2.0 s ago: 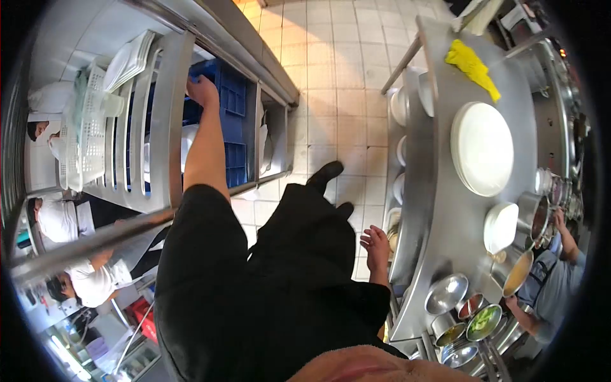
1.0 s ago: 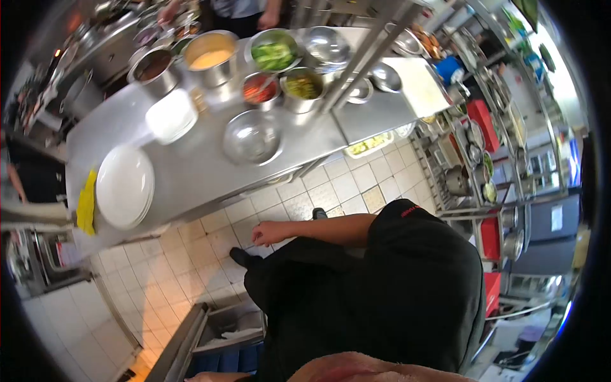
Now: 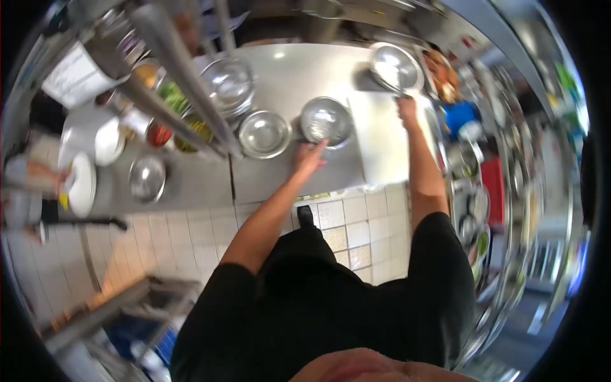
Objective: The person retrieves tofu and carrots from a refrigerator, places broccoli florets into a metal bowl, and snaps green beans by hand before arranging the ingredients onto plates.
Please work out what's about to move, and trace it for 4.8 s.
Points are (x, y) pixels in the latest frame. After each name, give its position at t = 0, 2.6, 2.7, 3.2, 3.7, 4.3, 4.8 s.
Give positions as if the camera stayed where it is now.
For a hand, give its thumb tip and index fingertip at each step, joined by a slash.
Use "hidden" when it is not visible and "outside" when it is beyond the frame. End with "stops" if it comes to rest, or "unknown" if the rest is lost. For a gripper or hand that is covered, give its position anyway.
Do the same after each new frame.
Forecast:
small shallow steel bowl: (326, 122) (352, 159) (345, 157) (338, 148) (333, 147) stops
left hand: (325, 142)/(318, 147) (342, 171)/(343, 169) (337, 172)/(338, 169) (337, 174)/(332, 164) (137, 203)/(139, 203) (82, 208)/(86, 216) (83, 209)/(86, 215)
right hand: (395, 97)/(398, 102) (547, 39)/(543, 34) (546, 40)/(543, 35) (432, 124)/(427, 117) (340, 148)/(339, 143) (149, 231)/(154, 227) (114, 219)/(120, 218)

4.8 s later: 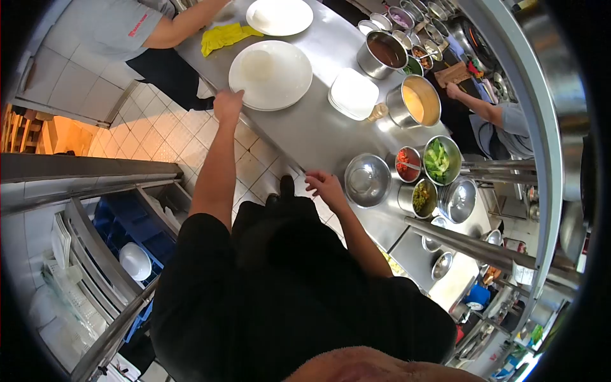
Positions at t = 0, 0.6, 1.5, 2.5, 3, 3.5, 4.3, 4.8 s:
large round white plate with rice mound: (271, 74) (270, 74) (297, 143) (331, 137) stops
left hand: (238, 92)/(234, 101) (240, 91)/(238, 93) (258, 154)/(264, 144) (302, 143)/(301, 140) (175, 34)/(178, 30) outside outside outside
right hand: (309, 176)/(308, 174) (355, 115)/(348, 120) (369, 133)/(361, 135) (358, 181)/(363, 179) (229, 89)/(234, 83) (170, 43)/(173, 42) (152, 12)/(155, 14) outside

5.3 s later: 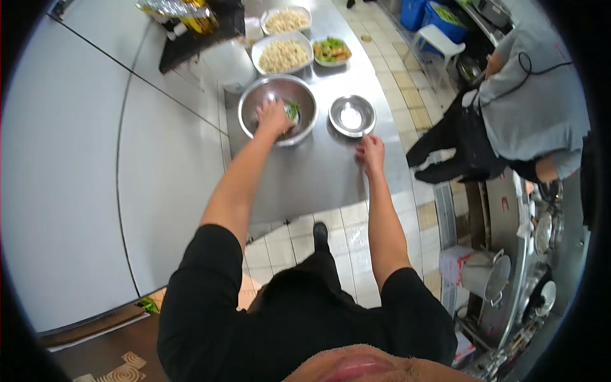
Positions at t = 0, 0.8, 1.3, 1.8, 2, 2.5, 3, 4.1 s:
bunch of green beans: (291, 111) (298, 115) (295, 117) (322, 126) (356, 164) (377, 306) outside outside
left hand: (291, 122)/(279, 105) (289, 117)/(286, 113) (285, 113)/(283, 111) (323, 123)/(321, 120) (356, 166)/(354, 162) (378, 308)/(383, 301) outside outside
right hand: (364, 133)/(366, 135) (358, 150)/(362, 150) (359, 168)/(366, 165) (342, 128)/(333, 127) (365, 161)/(358, 156) (382, 313)/(384, 306) outside outside

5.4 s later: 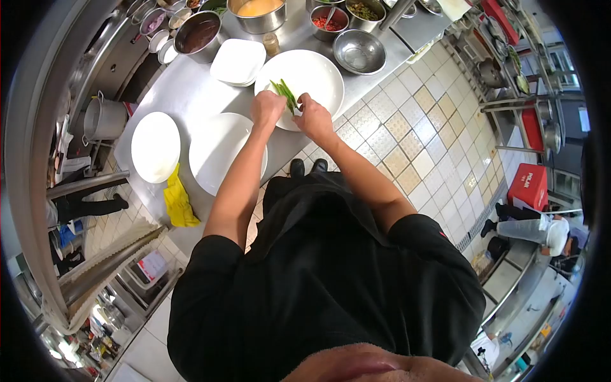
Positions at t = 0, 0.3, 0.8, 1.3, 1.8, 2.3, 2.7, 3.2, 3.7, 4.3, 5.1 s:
large round white plate with rice mound: (301, 88) (301, 88) (301, 88) (302, 87) (296, 90) (351, 77) (413, 64) (435, 27) (433, 6) stops
small shallow steel bowl: hidden hidden (430, 2) (430, 2) (430, 2) outside outside outside outside hidden hidden
medium steel mixing bowl: (360, 52) (360, 52) (359, 53) (432, 42) outside outside outside outside outside outside hidden
left hand: (281, 99)/(277, 103) (283, 100)/(277, 104) (293, 135)/(292, 148) (296, 118)/(307, 118) (297, 119)/(296, 118) (370, 104)/(360, 105) (423, 88)/(421, 90) (431, 41)/(428, 44) (432, 19)/(432, 25) (358, 177)/(347, 173) (256, 293)/(256, 286)
right hand: (298, 118)/(303, 104) (298, 110)/(302, 100) (379, 64)/(385, 73) (450, 49)/(446, 46) outside outside/(429, 2) outside (456, 18)/(452, 20) (452, 8)/(445, 9) (413, 85)/(409, 80) (181, 231)/(171, 226)

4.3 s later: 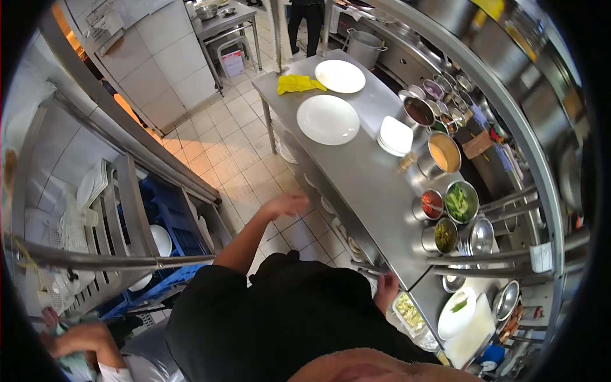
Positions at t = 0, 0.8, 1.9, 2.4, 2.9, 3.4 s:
left hand: (307, 201)/(308, 200) (214, 117)/(217, 121) (192, 91)/(189, 93) (196, 71)/(195, 74) (199, 3)/(200, 2) outside
right hand: (383, 278)/(387, 276) (278, 79)/(284, 74) (244, 52)/(251, 53) (242, 36)/(248, 37) (230, 20)/(233, 22) outside

